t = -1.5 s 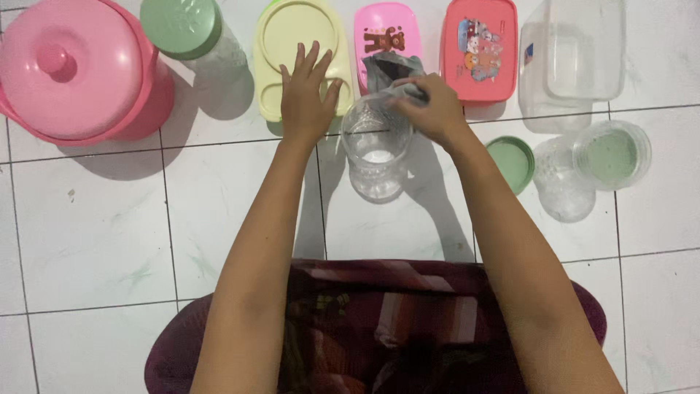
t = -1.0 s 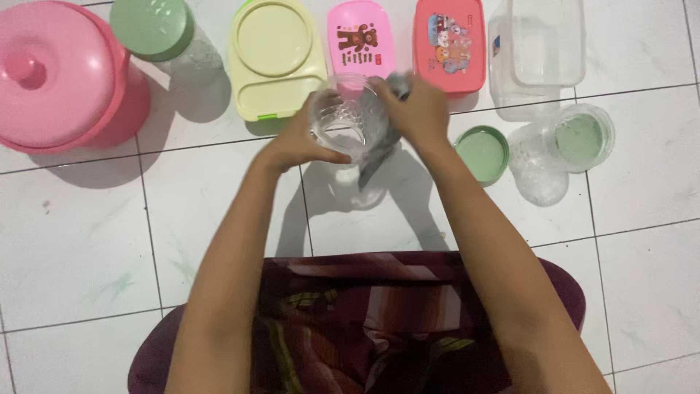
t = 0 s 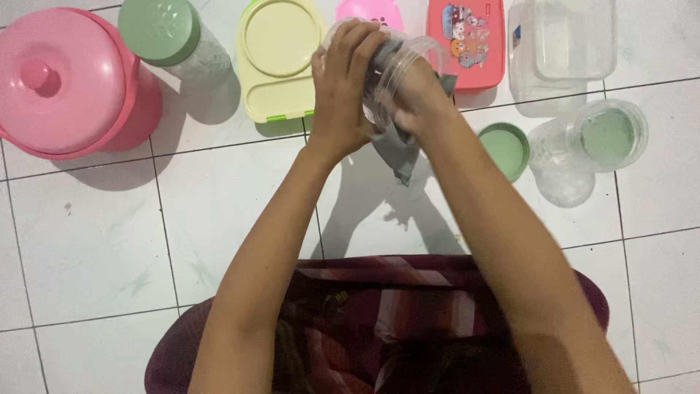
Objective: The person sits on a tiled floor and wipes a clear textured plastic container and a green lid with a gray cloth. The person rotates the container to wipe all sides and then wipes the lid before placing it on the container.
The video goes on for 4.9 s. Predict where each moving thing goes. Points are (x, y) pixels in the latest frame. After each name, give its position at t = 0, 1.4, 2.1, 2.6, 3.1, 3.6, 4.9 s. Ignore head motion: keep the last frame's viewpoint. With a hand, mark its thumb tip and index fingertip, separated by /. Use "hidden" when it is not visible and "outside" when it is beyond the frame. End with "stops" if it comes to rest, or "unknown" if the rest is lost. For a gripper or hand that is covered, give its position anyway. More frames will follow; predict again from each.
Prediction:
clear textured plastic jar: (383, 68) (413, 78) (393, 108) (381, 94) (389, 92) (369, 66) (396, 102)
gray cloth: (398, 126) (447, 116) (460, 43) (387, 59) (437, 46) (430, 92) (438, 48)
left hand: (390, 107)/(380, 38) (413, 119)/(424, 59) (363, 92)/(385, 85) (345, 72)/(391, 65) (354, 68)/(394, 77) (324, 62)/(363, 51) (385, 84)/(394, 78)
right hand: (361, 84)/(351, 62) (385, 88)/(372, 57) (475, 24)/outside (386, 84)/(383, 39) (440, 55)/(423, 38) (426, 115)/(429, 88) (448, 65)/(450, 25)

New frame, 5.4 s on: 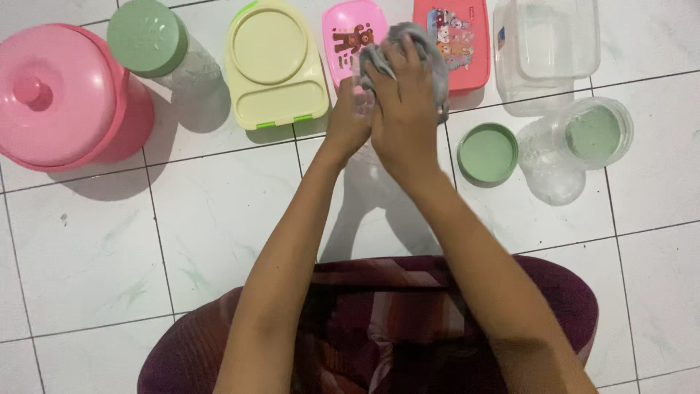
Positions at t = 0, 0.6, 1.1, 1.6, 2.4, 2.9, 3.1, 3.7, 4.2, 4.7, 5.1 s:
clear textured plastic jar: (369, 101) (360, 94) (346, 119) (368, 124) (337, 128) (334, 128) (327, 126) (325, 116) (323, 109) (326, 122) (317, 113)
gray cloth: (407, 60) (416, 88) (391, 95) (398, 84) (372, 83) (347, 96) (324, 132) (347, 124) (316, 141) (320, 101) (308, 114)
left hand: (385, 104)/(364, 76) (379, 113)/(342, 54) (368, 166)/(327, 74) (316, 137)/(327, 105) (366, 165)/(302, 94) (359, 161)/(310, 101) (357, 161)/(307, 97) (344, 154)/(291, 92) (342, 154)/(285, 88) (347, 160)/(299, 89) (343, 151)/(290, 81)
right hand: (384, 95)/(374, 65) (427, 55)/(406, 56) (400, 76)/(380, 69) (395, 97)/(391, 70) (368, 97)/(369, 65) (342, 126)/(323, 81) (322, 145)/(320, 122) (347, 133)/(337, 101) (311, 151)/(302, 120) (336, 118)/(315, 84) (329, 130)/(301, 90)

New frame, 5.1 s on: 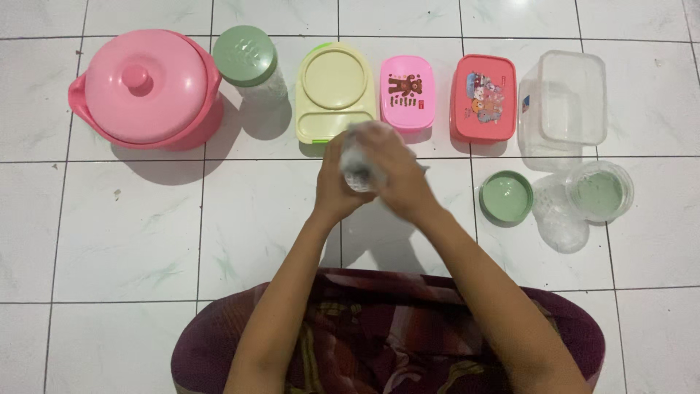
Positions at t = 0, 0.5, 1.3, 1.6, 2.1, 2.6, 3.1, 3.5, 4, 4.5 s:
clear textured plastic jar: (363, 159) (373, 158) (347, 145) (379, 163) (379, 149) (367, 154) (356, 144) (376, 141) (354, 155) (351, 156)
gray cloth: (361, 155) (380, 126) (378, 139) (405, 152) (408, 143) (389, 115) (386, 155) (409, 144) (381, 144) (382, 151)
left hand: (378, 192)/(348, 132) (381, 193)/(355, 133) (337, 160)/(340, 132) (332, 160)/(379, 147) (346, 148)/(338, 122) (359, 161)/(353, 134) (334, 147)/(345, 132) (340, 142)/(334, 129) (331, 141)/(336, 139) (345, 144)/(321, 130)
right hand: (374, 170)/(361, 137) (389, 142)/(379, 111) (386, 154)/(381, 129) (417, 144)/(399, 137) (400, 157)/(412, 130) (388, 147)/(388, 116) (405, 155)/(387, 149) (415, 167)/(407, 139) (389, 170)/(385, 147) (395, 172)/(390, 149)

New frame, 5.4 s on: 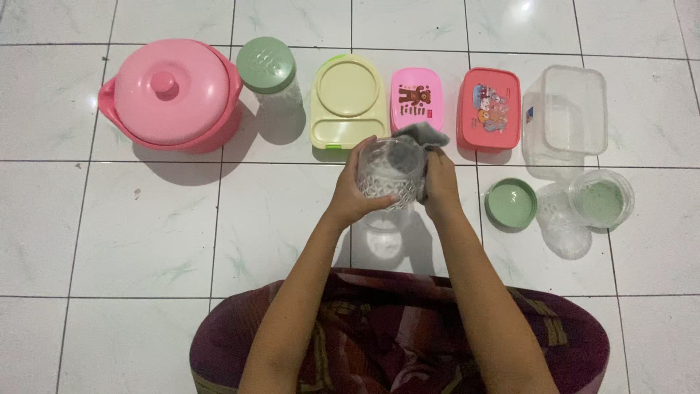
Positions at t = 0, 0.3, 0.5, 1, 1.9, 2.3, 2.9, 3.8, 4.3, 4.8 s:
clear textured plastic jar: (388, 175) (376, 174) (393, 178) (396, 178) (381, 173) (385, 167) (393, 152) (395, 189) (377, 166) (400, 184)
gray cloth: (418, 148) (380, 168) (403, 155) (410, 151) (408, 152) (420, 135) (445, 144) (430, 154) (426, 154) (434, 148)
left hand: (396, 201)/(374, 138) (395, 203)/(369, 141) (395, 206)/(384, 146) (405, 203)/(386, 143) (391, 203)/(361, 143) (399, 203)/(357, 142) (375, 168)/(346, 149) (396, 213)/(387, 150) (382, 176)/(362, 137) (403, 200)/(386, 148)
right hand: (424, 146)/(412, 146) (398, 187)/(387, 160) (416, 171)/(407, 136) (414, 165)/(414, 140) (424, 173)/(404, 152) (433, 153)/(429, 129) (445, 153)/(446, 146) (428, 164)/(427, 150) (420, 173)/(419, 158) (446, 142)/(427, 134)

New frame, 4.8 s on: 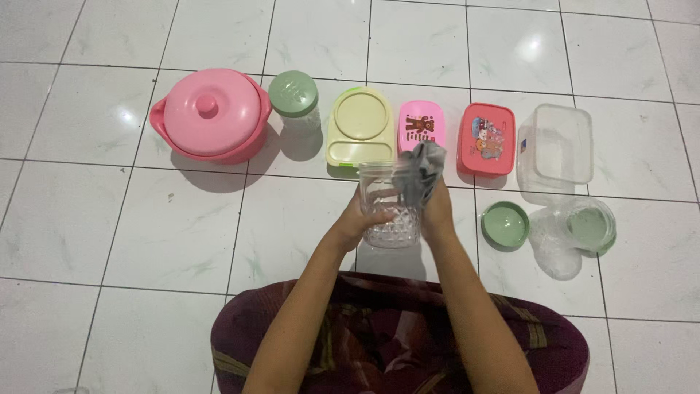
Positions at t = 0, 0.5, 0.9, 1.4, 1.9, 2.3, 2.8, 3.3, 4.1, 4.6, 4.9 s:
clear textured plastic jar: (389, 204) (385, 207) (407, 212) (375, 187) (379, 188) (368, 182) (374, 186) (360, 198) (358, 209) stops
gray cloth: (421, 173) (393, 182) (413, 180) (402, 183) (410, 155) (390, 197) (407, 212) (421, 229) (421, 236) (421, 236) (416, 232)
round green lid: (505, 224) (505, 224) (505, 224) (505, 224) (505, 224) (505, 224) (505, 224) (505, 224) (477, 186) (376, 156) (376, 162)
left hand: (391, 217)/(380, 172) (395, 228)/(372, 179) (393, 241)/(392, 180) (384, 192)/(348, 162) (372, 190)/(370, 164) (359, 178)/(365, 169) (383, 205)/(353, 159) (376, 222)/(333, 184) (313, 182)/(296, 161) (365, 156)/(359, 144) (364, 163)/(358, 148)
right hand: (431, 167)/(416, 160) (390, 189)/(386, 159) (415, 159)/(401, 159) (402, 179)/(402, 160) (415, 150)/(408, 131) (402, 199)/(400, 174) (404, 210)/(400, 198) (419, 227)/(423, 216) (455, 201)/(457, 200) (392, 189)/(401, 173) (410, 240)/(419, 212)

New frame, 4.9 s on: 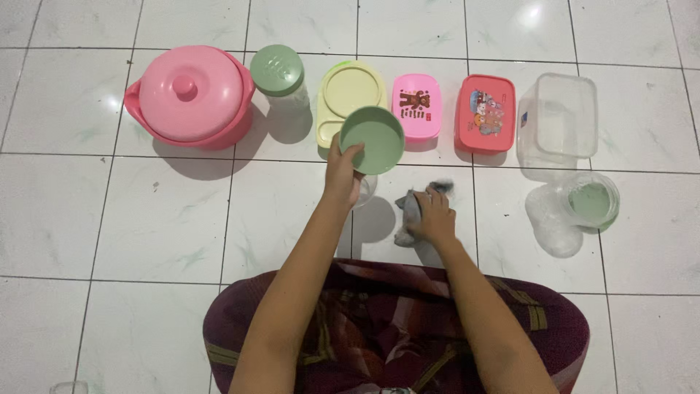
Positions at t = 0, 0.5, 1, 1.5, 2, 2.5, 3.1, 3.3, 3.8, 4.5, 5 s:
gray cloth: (416, 213) (401, 141) (374, 150) (365, 164) (366, 156) (372, 165) (364, 163) (381, 141) (388, 147) (387, 146) (392, 142)
round green lid: (372, 140) (383, 146) (366, 154) (367, 149) (366, 149) (361, 147) (356, 143) (359, 147) (363, 149) (380, 159) (376, 153)
left hand: (361, 143)/(354, 127) (361, 141)/(367, 127) (335, 145)/(350, 128) (333, 147)/(349, 128) (336, 146)/(352, 129) (332, 144)/(344, 128) (327, 144)/(338, 124) (332, 146)/(346, 127) (336, 147)/(349, 128) (353, 153)/(368, 135) (352, 152)/(362, 132)
right hand: (409, 222)/(418, 194) (399, 149)/(406, 132) (381, 167)/(372, 148) (373, 180)/(366, 160) (375, 175)/(366, 150) (379, 173)/(374, 165) (371, 175)/(358, 164) (386, 156)/(381, 134) (390, 158)/(384, 141) (384, 148)/(387, 131) (389, 150)/(390, 132)

